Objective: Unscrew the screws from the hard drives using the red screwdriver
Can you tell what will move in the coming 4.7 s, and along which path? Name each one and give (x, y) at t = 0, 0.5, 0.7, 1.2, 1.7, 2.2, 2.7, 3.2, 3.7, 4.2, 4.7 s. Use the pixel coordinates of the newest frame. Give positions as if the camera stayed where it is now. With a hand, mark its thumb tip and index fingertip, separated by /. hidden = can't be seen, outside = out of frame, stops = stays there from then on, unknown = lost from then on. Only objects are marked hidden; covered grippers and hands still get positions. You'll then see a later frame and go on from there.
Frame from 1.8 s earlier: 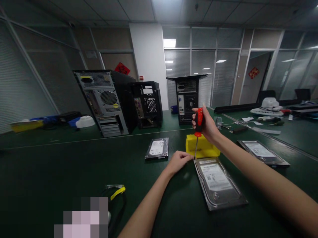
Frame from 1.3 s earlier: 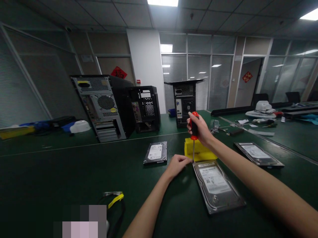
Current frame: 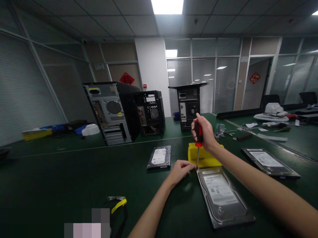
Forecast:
red and black screwdriver: (199, 140) (205, 134) (205, 135) (215, 137) (227, 159) (205, 168) (203, 162) (225, 155) (253, 147) (235, 143) (231, 140)
left hand: (195, 165)/(197, 169) (198, 169)/(197, 168) (197, 169)/(197, 167) (199, 171)/(196, 171) (197, 173)/(195, 171) (199, 176)/(194, 174) (195, 168)/(193, 169) (191, 159)/(187, 173) (195, 169)/(188, 176) (198, 169)/(191, 183) (199, 167)/(192, 181)
right hand: (200, 116)/(198, 122) (214, 109)/(206, 115) (214, 109)/(207, 115) (198, 119)/(192, 121) (198, 171)/(193, 168) (199, 173)/(198, 172) (197, 167)/(194, 165) (203, 160)/(203, 161) (229, 142)/(227, 133) (236, 118)/(237, 118) (230, 117)/(231, 118)

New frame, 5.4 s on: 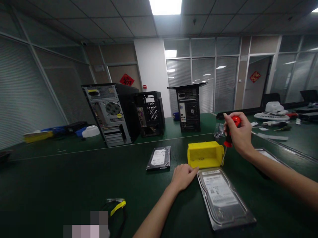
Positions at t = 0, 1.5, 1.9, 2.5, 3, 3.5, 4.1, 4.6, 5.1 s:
red and black screwdriver: (229, 141) (224, 140) (225, 140) (223, 139) (223, 139) (222, 140) (222, 139) stops
left hand: (198, 167)/(191, 181) (197, 166)/(192, 181) (197, 164)/(193, 182) (198, 165)/(193, 182) (198, 165)/(192, 183) (199, 166)/(192, 182) (196, 164)/(191, 180) (196, 162)/(190, 178) (197, 163)/(187, 175)
right hand: (227, 117)/(228, 118) (228, 117)/(223, 119) (226, 117)/(226, 120) (230, 114)/(219, 120) (232, 114)/(219, 121) (229, 115)/(217, 120) (228, 116)/(220, 120) (229, 118)/(222, 119) (230, 118)/(223, 123)

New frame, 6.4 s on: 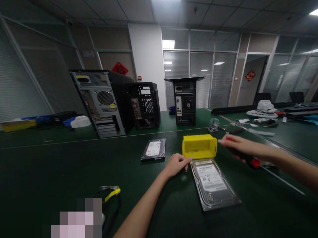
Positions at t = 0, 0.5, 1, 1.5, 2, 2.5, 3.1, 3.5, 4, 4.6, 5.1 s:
red and black screwdriver: (252, 161) hidden hidden hidden (249, 176) stops
left hand: (192, 158)/(186, 171) (190, 157)/(187, 171) (185, 152)/(183, 152) (185, 153)/(183, 155) (186, 152)/(183, 156) (187, 153)/(184, 155) stops
right hand: (224, 142)/(224, 145) (216, 159)/(217, 161) (213, 159)/(214, 160) (214, 158)/(214, 160) (214, 158)/(213, 160) (215, 158)/(214, 160) (218, 160)/(211, 160) (218, 160)/(211, 161) (212, 157)/(213, 160) (215, 159)/(211, 161) (215, 159)/(212, 161)

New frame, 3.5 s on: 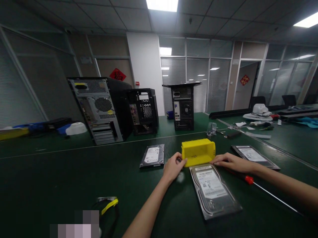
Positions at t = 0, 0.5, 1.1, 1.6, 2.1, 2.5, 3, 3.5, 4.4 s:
right hand: (218, 165)/(212, 166) (213, 162)/(213, 165) (215, 164)/(212, 166) (216, 164)/(213, 166) (209, 164)/(212, 167) (211, 165)/(208, 167) (209, 164)/(212, 165) (211, 165)/(212, 168) (213, 165)/(213, 167)

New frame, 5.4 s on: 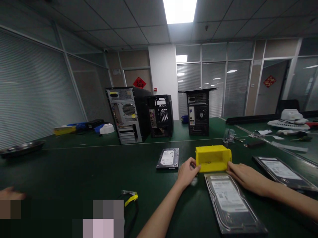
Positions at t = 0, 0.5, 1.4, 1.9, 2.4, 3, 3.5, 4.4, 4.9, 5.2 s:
left hand: (199, 166)/(197, 166) (199, 167)/(197, 165) (199, 167)/(196, 161) (198, 168)/(195, 153) stops

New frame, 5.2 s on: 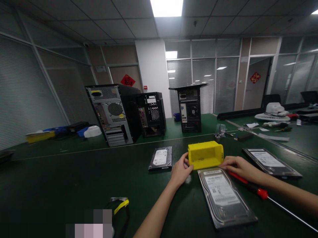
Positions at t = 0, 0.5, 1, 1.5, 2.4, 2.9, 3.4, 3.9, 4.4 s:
left hand: (192, 166)/(190, 153) (192, 166)/(190, 153) (192, 166)/(190, 153) (192, 166)/(190, 153) (192, 167)/(190, 153) (192, 166)/(190, 153) (192, 166)/(190, 153) (187, 158)/(187, 151) (181, 156)/(184, 152)

